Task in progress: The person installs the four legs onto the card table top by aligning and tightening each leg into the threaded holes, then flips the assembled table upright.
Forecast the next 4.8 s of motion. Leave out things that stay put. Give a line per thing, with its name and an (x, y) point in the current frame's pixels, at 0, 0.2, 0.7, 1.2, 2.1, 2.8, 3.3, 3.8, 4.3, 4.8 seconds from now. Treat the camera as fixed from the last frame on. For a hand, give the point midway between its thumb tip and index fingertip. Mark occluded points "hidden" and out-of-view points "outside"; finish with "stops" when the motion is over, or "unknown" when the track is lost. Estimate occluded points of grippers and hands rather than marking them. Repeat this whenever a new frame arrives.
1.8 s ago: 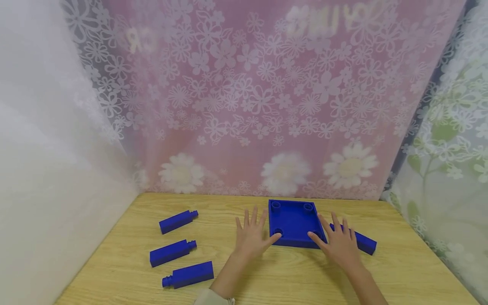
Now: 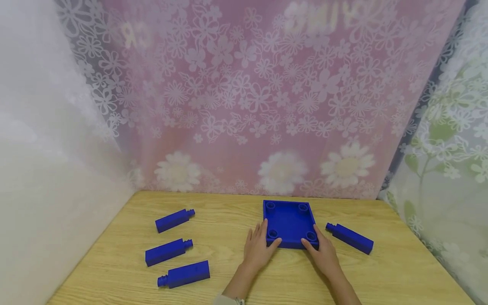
blue square table top: (290, 224) (288, 225) (281, 230) (276, 237) (267, 245) stops
left hand: (278, 228) (276, 229) (269, 236) (262, 243) (252, 251) (250, 253) (250, 251) (224, 251) (203, 266) (203, 270)
right hand: (313, 230) (311, 232) (306, 238) (300, 246) (291, 255) (290, 259) unknown

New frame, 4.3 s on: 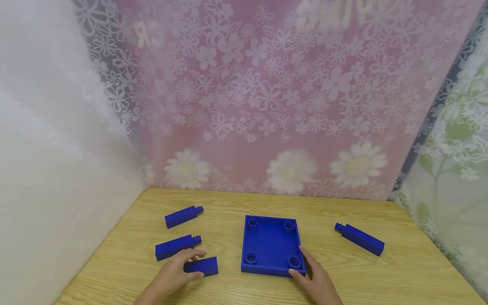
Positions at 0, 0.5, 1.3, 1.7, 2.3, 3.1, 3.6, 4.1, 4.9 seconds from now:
blue threaded table leg: (195, 269) (196, 268) (205, 254) (213, 240) (226, 222) (239, 207) (247, 204) (252, 204) (253, 210)
left hand: (212, 262) (211, 266) (219, 251) (226, 237) (237, 217) (247, 202) (254, 197) (257, 197) (258, 201)

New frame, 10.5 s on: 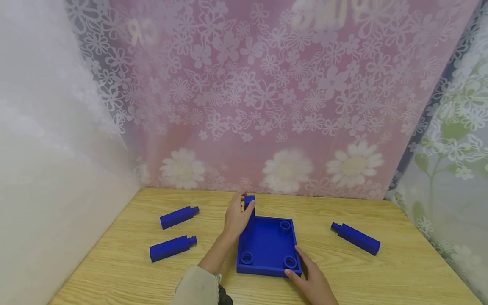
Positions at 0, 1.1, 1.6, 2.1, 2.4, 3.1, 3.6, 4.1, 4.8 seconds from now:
left hand: (256, 195) (256, 197) (258, 198) (258, 199) (258, 198) (257, 199) (257, 199) (237, 201) (184, 224)

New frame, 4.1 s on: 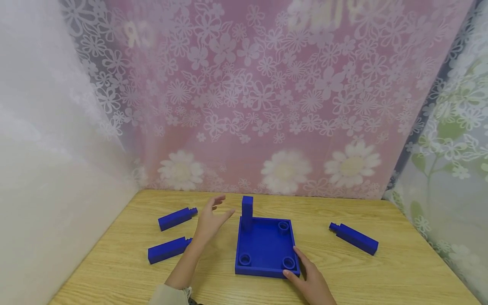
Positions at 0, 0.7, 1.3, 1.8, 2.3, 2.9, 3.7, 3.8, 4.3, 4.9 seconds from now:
blue threaded table leg: (170, 250) (170, 250) (170, 250) (170, 250) (169, 249) (174, 245) (195, 233) (200, 231) (216, 227) (230, 224)
left hand: (235, 202) (182, 225) (167, 240) (171, 248) (169, 249) (174, 245) (196, 233) (200, 231) (215, 227) (230, 223)

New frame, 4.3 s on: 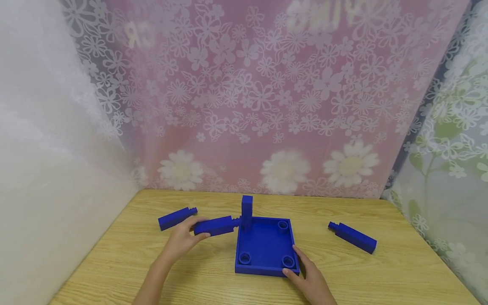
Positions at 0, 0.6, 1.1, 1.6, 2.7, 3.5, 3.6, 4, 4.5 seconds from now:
blue threaded table leg: (216, 226) (230, 223) (241, 220) (250, 218) (265, 211) (278, 203) (280, 205) (281, 210) (283, 213)
left hand: (215, 227) (230, 222) (240, 220) (250, 218) (268, 203) (286, 194) (287, 196) (289, 200) (291, 201)

